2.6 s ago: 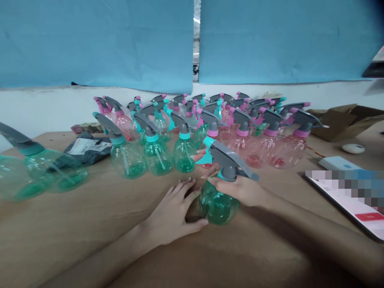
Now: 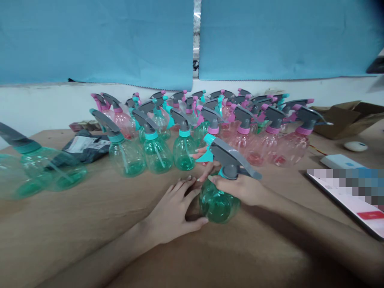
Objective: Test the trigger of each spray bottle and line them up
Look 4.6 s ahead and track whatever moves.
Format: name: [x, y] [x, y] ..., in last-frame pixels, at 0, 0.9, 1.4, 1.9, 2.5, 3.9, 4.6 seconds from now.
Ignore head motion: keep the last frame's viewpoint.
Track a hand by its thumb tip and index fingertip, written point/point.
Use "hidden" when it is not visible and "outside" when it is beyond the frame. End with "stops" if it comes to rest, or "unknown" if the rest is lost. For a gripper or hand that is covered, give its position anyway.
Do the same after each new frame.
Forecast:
green spray bottle with grey and teal trigger head: [221, 192] [221, 192] hidden hidden [170, 214] [74, 174] [76, 165]
green spray bottle with grey and teal trigger head: [125, 153] [125, 153] [125, 153] [125, 153] [125, 153] [122, 156] [115, 169]
left hand: [206, 223]/[204, 187] [206, 221]/[204, 187] [206, 222]/[202, 188] [205, 221]/[203, 188] [177, 238]/[164, 195] [82, 187]/[63, 170] [84, 176]/[56, 161]

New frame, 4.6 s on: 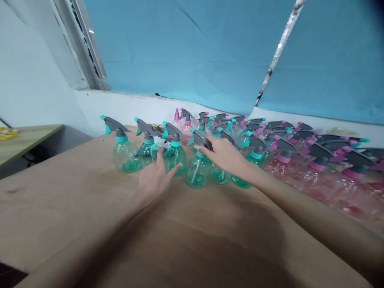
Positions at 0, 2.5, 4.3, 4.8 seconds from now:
green spray bottle with grey and teal trigger head: [175, 154] [196, 149] stops
green spray bottle with grey and teal trigger head: [199, 165] [303, 209] hidden hidden
left hand: [180, 164]/[162, 149] [272, 232]/[272, 203] [273, 232]/[272, 211] [271, 232]/[272, 211]
right hand: [199, 147]/[204, 147] [307, 187]/[296, 172] unknown

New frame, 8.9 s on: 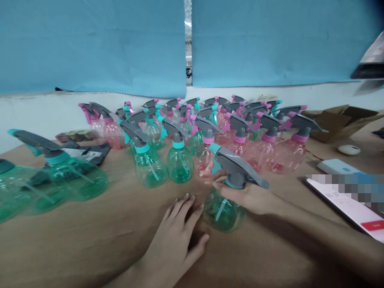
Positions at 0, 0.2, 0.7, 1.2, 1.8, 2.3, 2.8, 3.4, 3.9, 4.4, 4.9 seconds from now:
right hand: [217, 186]/[208, 180] [213, 178]/[209, 177] [211, 178]/[207, 176] unknown

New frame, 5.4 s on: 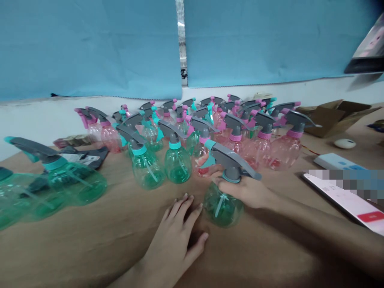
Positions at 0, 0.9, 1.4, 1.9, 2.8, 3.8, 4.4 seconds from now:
green spray bottle with grey and teal trigger head: [224, 197] [145, 234] [96, 210] [109, 178] [111, 173] stops
green spray bottle with grey and teal trigger head: [147, 165] [147, 165] [147, 165] [148, 166] [148, 180] [162, 197] [175, 206]
left hand: [202, 233]/[203, 208] [143, 264]/[124, 223] [92, 223]/[79, 198] [109, 185]/[92, 161] [93, 207]/[82, 188] [161, 228]/[139, 191] [169, 246]/[151, 199]
right hand: [217, 183]/[206, 176] [108, 230]/[107, 197] [64, 223]/[79, 170] [120, 153]/[137, 130] [113, 166]/[142, 161] [127, 186]/[156, 186] [132, 211]/[140, 170]

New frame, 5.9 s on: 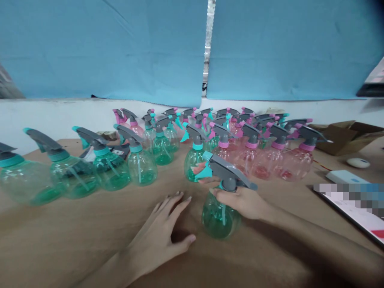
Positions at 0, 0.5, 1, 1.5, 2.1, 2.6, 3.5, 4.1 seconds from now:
right hand: [213, 191]/[199, 170] [211, 191]/[197, 174] [212, 192]/[199, 181] [213, 192]/[200, 182] [213, 193]/[202, 188] [216, 193]/[200, 172] [213, 191]/[201, 176] [214, 190]/[203, 182]

